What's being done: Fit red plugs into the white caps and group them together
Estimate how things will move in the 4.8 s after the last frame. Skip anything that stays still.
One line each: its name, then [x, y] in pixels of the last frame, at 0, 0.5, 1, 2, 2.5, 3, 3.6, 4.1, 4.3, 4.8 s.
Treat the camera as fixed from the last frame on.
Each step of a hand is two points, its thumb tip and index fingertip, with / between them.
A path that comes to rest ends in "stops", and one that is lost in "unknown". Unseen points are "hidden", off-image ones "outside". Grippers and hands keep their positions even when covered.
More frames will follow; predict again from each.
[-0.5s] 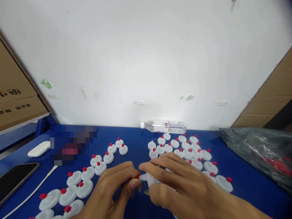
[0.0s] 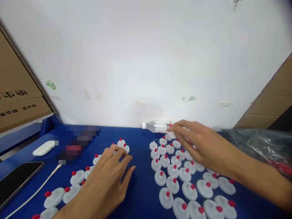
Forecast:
white nozzle cap: [172, 133] [179, 137] [179, 137] hidden hidden hidden hidden hidden hidden hidden
white nozzle cap: [168, 137] [168, 137] [168, 137] [168, 137] [169, 137] [170, 138] [158, 165] [152, 167] [152, 164] [147, 173]
small red plug: [170, 125] [178, 132] [178, 133] hidden hidden hidden hidden hidden hidden hidden
small red plug: hidden hidden hidden hidden hidden hidden [140, 164] [143, 168] [142, 166] [140, 174]
left hand: [130, 164]/[133, 163] [129, 168]/[131, 175] [133, 169]/[135, 178] [133, 168]/[139, 175] [134, 168]/[138, 175] [135, 169]/[139, 177] [136, 168]/[145, 162] [137, 169]/[147, 166] [138, 168]/[146, 166] [135, 174]/[143, 181]
right hand: [181, 137]/[167, 131] [196, 145]/[174, 138] [197, 144]/[177, 138] [173, 143]/[167, 136] [172, 144]/[166, 139] [173, 143]/[169, 140] [163, 167]/[151, 160] [161, 173]/[154, 174] [159, 173]/[154, 169] [159, 183]/[154, 186]

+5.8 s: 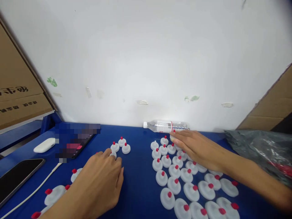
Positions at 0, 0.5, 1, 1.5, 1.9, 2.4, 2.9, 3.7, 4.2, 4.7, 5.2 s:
white nozzle cap: [155, 145] [155, 145] [155, 145] [155, 145] [154, 145] [158, 164] [155, 169] [142, 187] [146, 193] stops
small red plug: hidden hidden hidden hidden hidden [140, 166] [144, 169] hidden hidden [144, 185] [144, 185]
small group of white caps with red plugs: [78, 176] [78, 176] [78, 176] [78, 176] [78, 176] [78, 176] [78, 176] [78, 176] [78, 176] [102, 175] [119, 174]
left hand: [120, 165]/[116, 173] [119, 170]/[120, 176] [131, 170]/[132, 176] [130, 171]/[140, 175] [133, 170]/[142, 173] [135, 168]/[144, 158] [135, 172]/[147, 165] [140, 181]/[141, 193] [138, 170]/[139, 166] unknown
right hand: [174, 142]/[170, 142] [174, 138]/[171, 140] [172, 139]/[176, 147] [160, 161]/[154, 145] [158, 158]/[152, 147] [159, 166]/[150, 160] [156, 177]/[153, 173] [149, 193]/[156, 178] [208, 132]/[195, 134] [200, 135]/[187, 133] [195, 139]/[182, 136]

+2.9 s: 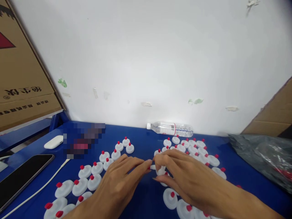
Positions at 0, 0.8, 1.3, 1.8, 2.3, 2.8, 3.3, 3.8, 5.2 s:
white nozzle cap: [159, 168] [149, 183] [152, 189] stops
small red plug: [149, 168] hidden hidden [153, 189] stops
small group of white caps with red plugs: [92, 174] [92, 174] [92, 174] [109, 172] [124, 171] [135, 169] [137, 170] stops
large group of white caps with red plugs: [191, 176] [191, 176] [191, 176] [191, 175] [196, 177] [191, 175] [186, 178] stops
left hand: [139, 171]/[152, 165] [145, 179]/[145, 191] [142, 169]/[143, 166] unknown
right hand: [160, 177]/[157, 173] [154, 190]/[160, 177] [211, 136]/[198, 137] [203, 138]/[190, 136] [199, 142]/[185, 138] [196, 143]/[183, 139] [190, 150]/[177, 143] [192, 152]/[178, 143] [192, 149]/[178, 144]

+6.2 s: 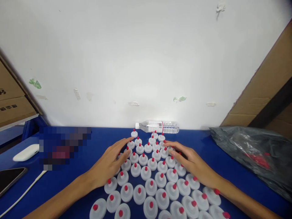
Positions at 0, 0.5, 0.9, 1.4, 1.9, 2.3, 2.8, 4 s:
left hand: [130, 150]/[133, 138] [131, 149]/[134, 138] [130, 149]/[134, 139] [130, 148]/[134, 138] [130, 149]/[134, 138] [129, 149]/[134, 139] [130, 148]/[133, 138] [122, 142]/[134, 137]
right hand: [171, 151]/[163, 143] [171, 152]/[162, 143] [171, 153]/[161, 146] [171, 152]/[162, 144] [173, 150]/[164, 139] [174, 150]/[164, 139] [174, 150]/[164, 139] [180, 138]/[162, 137]

